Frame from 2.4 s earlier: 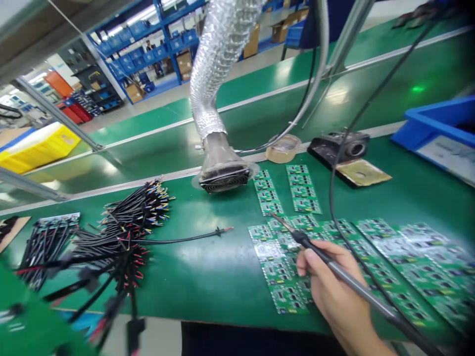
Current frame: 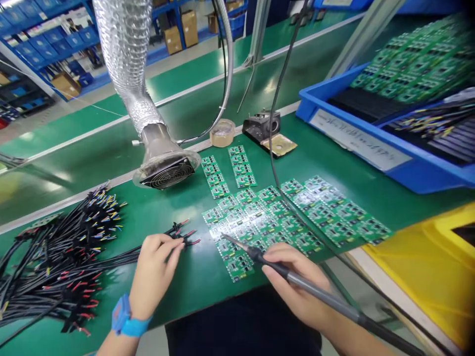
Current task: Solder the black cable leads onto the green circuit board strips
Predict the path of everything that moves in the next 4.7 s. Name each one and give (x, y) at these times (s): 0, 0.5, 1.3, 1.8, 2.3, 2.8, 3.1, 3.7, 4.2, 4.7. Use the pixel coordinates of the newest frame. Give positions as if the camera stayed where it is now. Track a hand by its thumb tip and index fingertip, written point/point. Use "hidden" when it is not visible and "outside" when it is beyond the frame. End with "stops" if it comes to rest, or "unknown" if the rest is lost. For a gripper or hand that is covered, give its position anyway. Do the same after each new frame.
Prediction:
grey soldering iron: (301, 282) (316, 344) (300, 349) (307, 349) (307, 352) (314, 355) outside (308, 353) (324, 332) (302, 324)
black cable with red lead: (119, 263) (158, 257) (167, 259) (168, 259) (170, 259) (171, 259) (169, 260) (170, 261) (171, 260) (167, 262)
black cable with red lead: (122, 259) (165, 255) (165, 255) (165, 255) (165, 255) (165, 255) (165, 255) (165, 255) (165, 255) (162, 262)
black cable with red lead: (122, 256) (137, 254) stops
left hand: (180, 248)/(182, 241) (221, 278)/(225, 273) (224, 282)/(227, 279) (225, 282)/(229, 279) (225, 286)/(230, 279) (227, 283)/(230, 281) (224, 287)/(231, 281) (223, 292)/(233, 282) (225, 293)/(233, 281) (218, 264)/(223, 262)
right hand: (269, 263)/(268, 261) (294, 323)/(288, 324) (282, 330)/(275, 327) (292, 332)/(283, 329) (289, 336)/(281, 333) (297, 339)/(287, 336) (297, 340)/(287, 337) (290, 336)/(281, 333) (304, 318)/(299, 311) (277, 305)/(271, 297)

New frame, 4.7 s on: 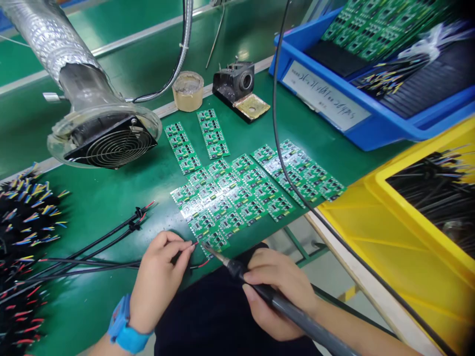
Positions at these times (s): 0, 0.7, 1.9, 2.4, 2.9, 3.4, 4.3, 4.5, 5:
grey soldering iron: (276, 299) (269, 294) (255, 297) (265, 296) (269, 298) (279, 297) (272, 268) (263, 268) (246, 269)
black cable with red lead: (119, 263) (119, 263) (118, 263) (118, 264) (118, 264) (118, 263) (104, 266) stops
black cable with red lead: (82, 259) (82, 259) (82, 259) (82, 259) (82, 259) (82, 259) (63, 269) (83, 258) (103, 254)
left hand: (190, 248)/(195, 245) (191, 246)/(195, 247) (190, 243)/(193, 247) (191, 243)/(192, 247) (189, 243)/(191, 248) (190, 242)/(192, 248) (142, 222)/(138, 220) (158, 226)/(159, 222) (180, 228)/(185, 228)
right hand: (251, 282)/(246, 278) (246, 279)/(241, 276) (235, 279)/(231, 278) (244, 279)/(238, 277) (246, 281)/(241, 279) (253, 279)/(248, 276) (249, 254)/(247, 252) (240, 253)/(237, 250) (222, 252)/(219, 248)

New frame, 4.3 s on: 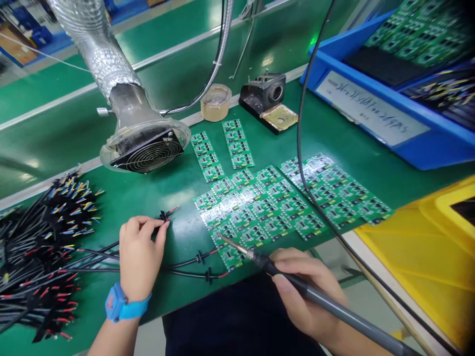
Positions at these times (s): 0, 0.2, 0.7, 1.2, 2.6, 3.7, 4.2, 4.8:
grey soldering iron: (306, 290) (295, 288) (275, 286) (286, 282) (271, 258) (258, 275) (256, 273) (260, 274)
green circuit board strip: (220, 231) (220, 231) (220, 231) (220, 231) (219, 230) (212, 239) stops
black cable with red lead: (100, 259) (119, 252) (134, 250) (135, 249) (133, 251) (129, 260) stops
black cable with red lead: (108, 248) (108, 248) (108, 248) (108, 248) (108, 248) (120, 250) stops
left hand: (166, 224)/(162, 222) (182, 230)/(183, 226) (202, 234)/(206, 234) (203, 235)/(206, 234) (201, 232)/(205, 232) (187, 231)/(189, 234) (188, 230)/(191, 232) (188, 235)/(193, 231)
right hand: (277, 271)/(277, 268) (267, 268)/(266, 265) (247, 264)/(245, 260) (256, 265)/(254, 260) (246, 245)/(248, 236) (229, 256)/(225, 252) (228, 254)/(224, 249) (231, 259)/(228, 254)

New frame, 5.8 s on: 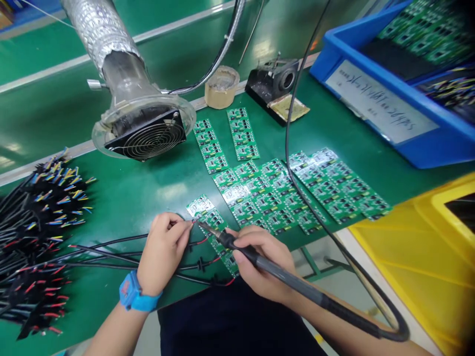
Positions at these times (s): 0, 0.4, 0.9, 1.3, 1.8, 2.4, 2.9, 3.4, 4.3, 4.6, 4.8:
grey soldering iron: (270, 267) (286, 270) (290, 273) (281, 272) (246, 277) (254, 268) (274, 270) (273, 271) (282, 282) stops
green circuit board strip: (214, 234) (214, 234) (214, 234) (214, 242) (175, 253) stops
black cable with red lead: (119, 240) (119, 239) (129, 242) (98, 259) (30, 290) (30, 290) (30, 290) hidden hidden hidden hidden
black cable with yellow and blue leads: hidden hidden hidden hidden outside outside (18, 280) (75, 244) (102, 294) stops
black cable with yellow and blue leads: hidden hidden hidden hidden hidden hidden hidden (85, 234) (102, 254) stops
black cable with yellow and blue leads: hidden hidden hidden hidden hidden hidden hidden (80, 234) (102, 248) stops
left hand: (189, 228)/(193, 224) (187, 230)/(193, 223) (122, 269)/(123, 238) (59, 278)/(84, 266) (16, 232)/(19, 212) outside (118, 240)/(129, 212) (166, 220)/(172, 212) (189, 281)/(189, 292) stops
right hand: (239, 252)/(238, 248) (257, 257)/(259, 249) (257, 258)/(259, 250) (252, 259)/(253, 254) (230, 264)/(228, 263) (237, 255)/(237, 254) (253, 253)/(257, 252) (250, 255)/(258, 251) (252, 284)/(251, 286) (248, 284)/(248, 285) (249, 283)/(247, 284)

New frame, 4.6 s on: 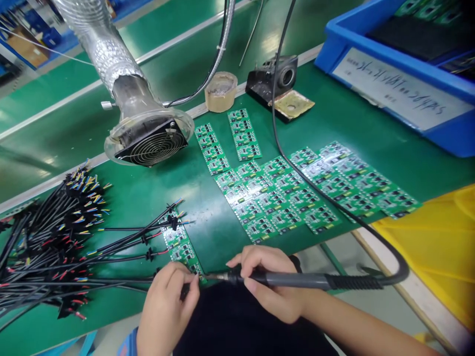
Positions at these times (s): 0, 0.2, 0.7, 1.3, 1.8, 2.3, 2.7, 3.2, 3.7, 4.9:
grey soldering iron: (276, 280) (277, 280) (279, 276) (275, 278) (281, 274) (271, 274) (269, 275) (275, 267) (279, 266) (262, 273)
black cable with yellow and blue leads: (115, 249) (115, 249) (115, 249) (115, 249) (115, 249) (115, 249) (115, 249) (115, 249) (100, 252) (115, 264)
left hand: (194, 278)/(194, 287) (195, 278)/(195, 286) (195, 279)/(195, 287) (194, 278)/(196, 284) (194, 277)/(195, 280) (191, 277)/(196, 276) (191, 274)/(195, 274) (191, 270)/(193, 276) (170, 224)/(169, 223) (183, 255)/(187, 258)
right hand: (247, 280)/(245, 281) (248, 279)/(245, 280) (249, 273)/(249, 275) (246, 277)/(242, 276) (252, 273)/(248, 274) (244, 273)/(239, 273) (243, 276)/(238, 274) (249, 260)/(245, 256) (253, 252)/(250, 248) (235, 267)/(232, 266)

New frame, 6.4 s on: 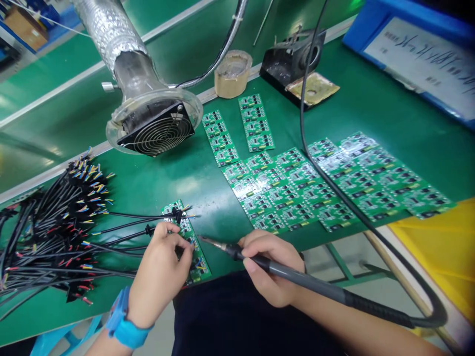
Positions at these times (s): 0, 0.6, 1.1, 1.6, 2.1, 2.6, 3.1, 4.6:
grey soldering iron: (278, 269) (270, 267) (268, 266) (267, 266) (282, 259) (283, 255) (270, 251) (256, 248)
black cable with yellow and blue leads: (119, 227) (119, 227) (119, 227) (119, 227) (119, 227) (115, 229) (107, 230) (117, 240)
left hand: (189, 243)/(190, 252) (189, 240)/(190, 245) (188, 239)/(190, 250) (187, 239)/(189, 249) (187, 238)/(188, 251) (186, 221)/(184, 211) (165, 229)/(168, 227) (183, 227)/(183, 232)
right hand: (249, 259)/(245, 257) (238, 256)/(235, 255) (237, 256)/(234, 254) (238, 255)/(233, 255) (245, 242)/(253, 239) (249, 236)/(254, 231) (235, 236)/(238, 234) (223, 237)/(224, 237)

